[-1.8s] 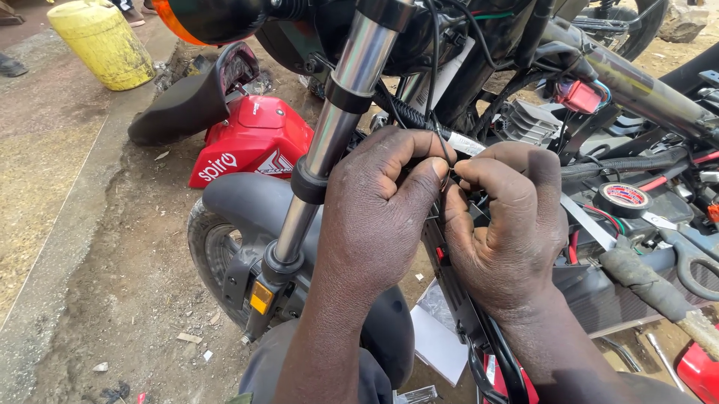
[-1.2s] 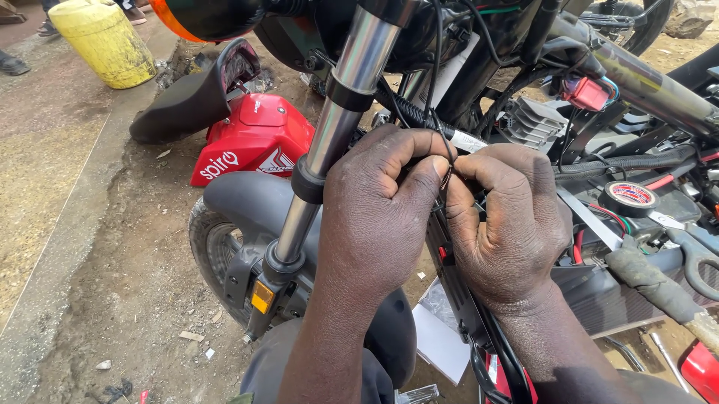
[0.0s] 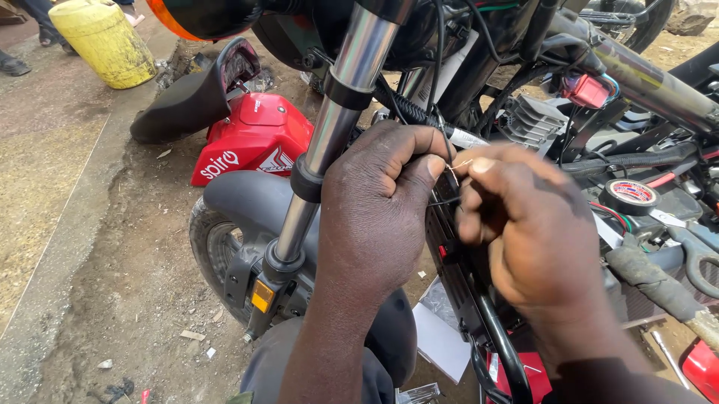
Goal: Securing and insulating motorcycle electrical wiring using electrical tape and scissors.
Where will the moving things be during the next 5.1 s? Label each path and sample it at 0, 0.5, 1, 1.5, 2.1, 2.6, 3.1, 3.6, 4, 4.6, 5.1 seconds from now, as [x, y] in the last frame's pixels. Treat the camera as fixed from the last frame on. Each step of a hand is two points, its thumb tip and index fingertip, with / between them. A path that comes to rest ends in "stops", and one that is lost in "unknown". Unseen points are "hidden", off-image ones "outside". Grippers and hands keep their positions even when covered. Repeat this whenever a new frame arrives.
left hand: [431, 165]/[444, 161] [431, 163]/[446, 161] [424, 164]/[439, 160] [426, 164]/[442, 161] [425, 164]/[441, 159] [422, 164]/[438, 160] [424, 165]/[436, 161] [422, 159]/[434, 155] [422, 166]/[438, 160] [421, 157]/[433, 153] [416, 158]/[429, 152]
right hand: [482, 165]/[457, 168] [456, 168]/[465, 162] [465, 169]/[451, 190] [456, 169]/[460, 170] [448, 174]/[461, 155] [458, 179]/[449, 174] [450, 172]/[448, 177] [447, 172]/[463, 154] [454, 178]/[440, 183] [447, 171]/[454, 162] [448, 199]/[458, 144]

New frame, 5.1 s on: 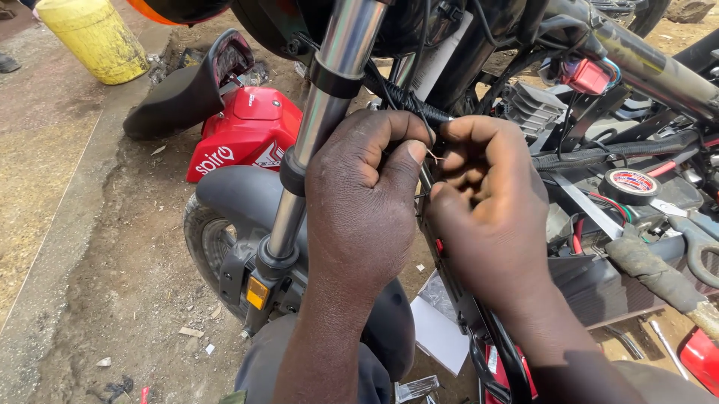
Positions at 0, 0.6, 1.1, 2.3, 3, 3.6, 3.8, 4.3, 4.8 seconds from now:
grey-handled scissors: [680, 222] [680, 222] [680, 222] [680, 222] [680, 222] [680, 222] [699, 222] outside [652, 223]
thin black wires with stripped ends: [431, 153] [431, 155] [431, 153] [431, 149] [464, 154] [469, 153] [471, 157] [472, 152] [456, 141]
left hand: [410, 148]/[424, 142] [409, 149]/[424, 147] [410, 146]/[426, 146] [409, 148]/[425, 140] [450, 156]/[461, 149] [453, 156]/[465, 149] [454, 158]/[466, 147] [454, 156]/[464, 150] [443, 148]/[451, 154]
right hand: [445, 192]/[454, 134] [451, 163]/[433, 175] [441, 159]/[444, 165] [479, 135]/[445, 157] [658, 200]/[637, 181] [692, 232]/outside [704, 249]/outside outside unknown

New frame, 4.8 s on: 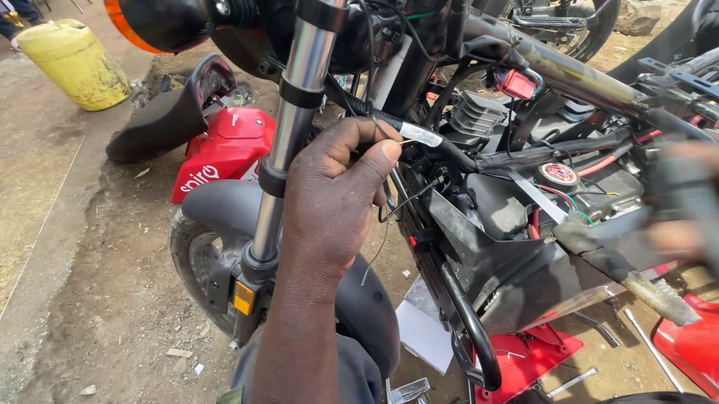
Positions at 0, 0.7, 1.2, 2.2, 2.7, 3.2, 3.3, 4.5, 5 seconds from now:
grey-handled scissors: [582, 205] [412, 207] [409, 215] [431, 212] [664, 208] [661, 203] [652, 201] [627, 210] [627, 210]
thin black wires with stripped ends: [401, 141] [384, 144] [384, 145] [383, 156] [381, 159] [381, 160] [382, 160] [386, 158] [375, 160]
left hand: [391, 147]/[398, 152] [380, 151]/[384, 157] [378, 154]/[381, 165] [375, 164]/[388, 153] [381, 167]/[393, 159] [383, 165]/[392, 157] [383, 165]/[393, 158] [367, 162]/[379, 150] [365, 169]/[373, 155]

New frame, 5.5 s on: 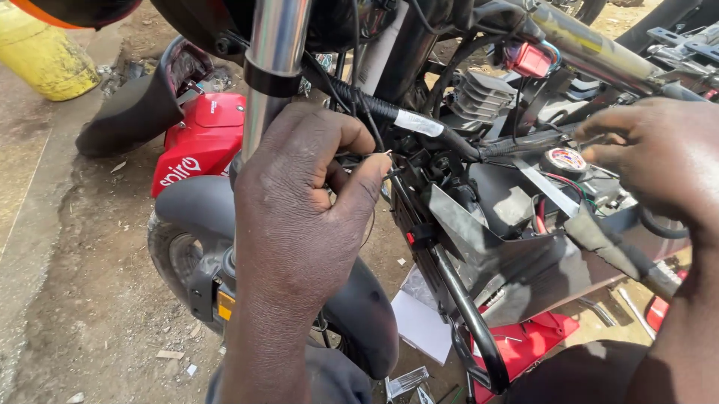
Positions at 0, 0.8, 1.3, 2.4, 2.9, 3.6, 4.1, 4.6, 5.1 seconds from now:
roll of black electrical tape: [565, 162] [589, 154] [503, 239] [483, 262] [480, 276] stops
thin black wires with stripped ends: [382, 154] [380, 138] [371, 147] stops
left hand: [380, 162]/[365, 164] [384, 149]/[383, 157] [573, 327]/[475, 206] [487, 306]/[514, 219] [471, 309]/[514, 231] [472, 317]/[512, 238] [481, 316]/[518, 243] [482, 316]/[513, 246] [487, 317]/[508, 239]
right hand: [577, 150]/[576, 136] [611, 171]/[605, 154] [523, 279]/[513, 252] [530, 274]/[508, 240] [522, 272]/[508, 263] [517, 276]/[506, 269] [522, 278]/[509, 271] [525, 274]/[512, 274] [526, 277]/[522, 275]

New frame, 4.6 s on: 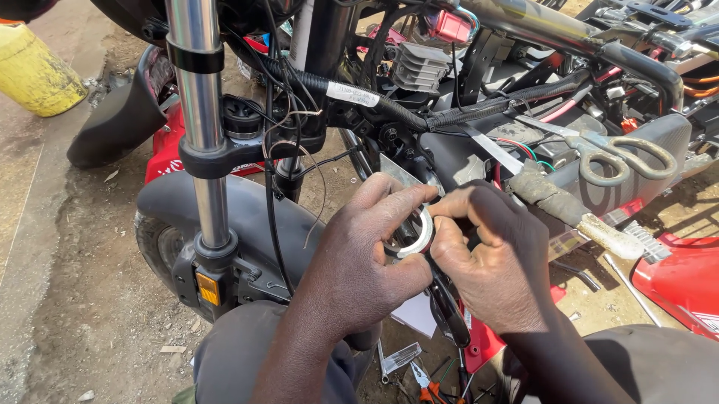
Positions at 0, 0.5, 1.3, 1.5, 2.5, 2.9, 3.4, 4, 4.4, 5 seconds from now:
grey-handled scissors: [580, 138] [580, 138] [580, 138] [580, 138] [643, 175] [566, 213] [497, 224] [599, 157] [568, 147] [568, 147]
roll of black electrical tape: [409, 232] [410, 230] [416, 239] [439, 267] [412, 229] [407, 229] [400, 225] [425, 228] [453, 205] [529, 129]
small piece of black tape: hidden hidden hidden hidden hidden hidden [416, 158] [428, 147] [419, 117] [434, 176]
left hand: [408, 260]/[436, 195] [413, 260]/[431, 190] [434, 262]/[446, 214] [442, 298]/[476, 259] [423, 257]/[437, 186] [419, 258]/[431, 174] [410, 255]/[420, 176] [440, 251]/[437, 164] [457, 235]/[427, 132] [431, 225]/[431, 191]
right hand: [450, 221]/[437, 222] [453, 224]/[447, 222] [466, 233]/[454, 234] [502, 228]/[491, 231] [686, 231]/[690, 169] [634, 268]/[606, 202] [544, 261]/[524, 233] [629, 172]/[628, 161] [464, 274]/[473, 167] [525, 144]/[533, 107]

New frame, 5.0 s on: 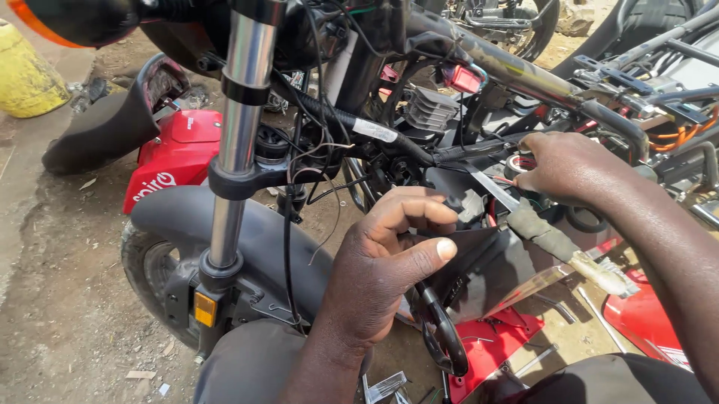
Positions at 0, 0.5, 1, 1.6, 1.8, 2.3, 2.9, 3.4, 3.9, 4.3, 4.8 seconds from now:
thin black wires with stripped ends: [330, 145] [330, 145] [330, 145] [330, 145] [343, 140] [324, 135] [311, 129] [333, 137] [325, 137] [335, 137] [338, 140]
small piece of black tape: [453, 205] [442, 213] [424, 216] [398, 180] [361, 134] [347, 124] [336, 127] [354, 110] [346, 124] [336, 133] [330, 138]
left hand: [449, 250]/[449, 219] [432, 244]/[440, 231] [411, 224]/[397, 205] [313, 163]/[303, 141] [340, 157]/[318, 138] [317, 129]/[311, 136] [295, 122]/[297, 123] [317, 136]/[320, 128] [310, 139]/[314, 146] [314, 135]/[315, 133] [320, 138]/[319, 131]
right hand: [517, 180]/[523, 148] [454, 208]/[447, 209] [472, 205]/[434, 197] [412, 189]/[416, 176] [376, 138]/[369, 125] [365, 125]/[349, 122] [353, 129]/[332, 123] [370, 115]/[358, 114] [359, 124]/[355, 123] [351, 133]/[345, 129] [345, 135]/[337, 138]

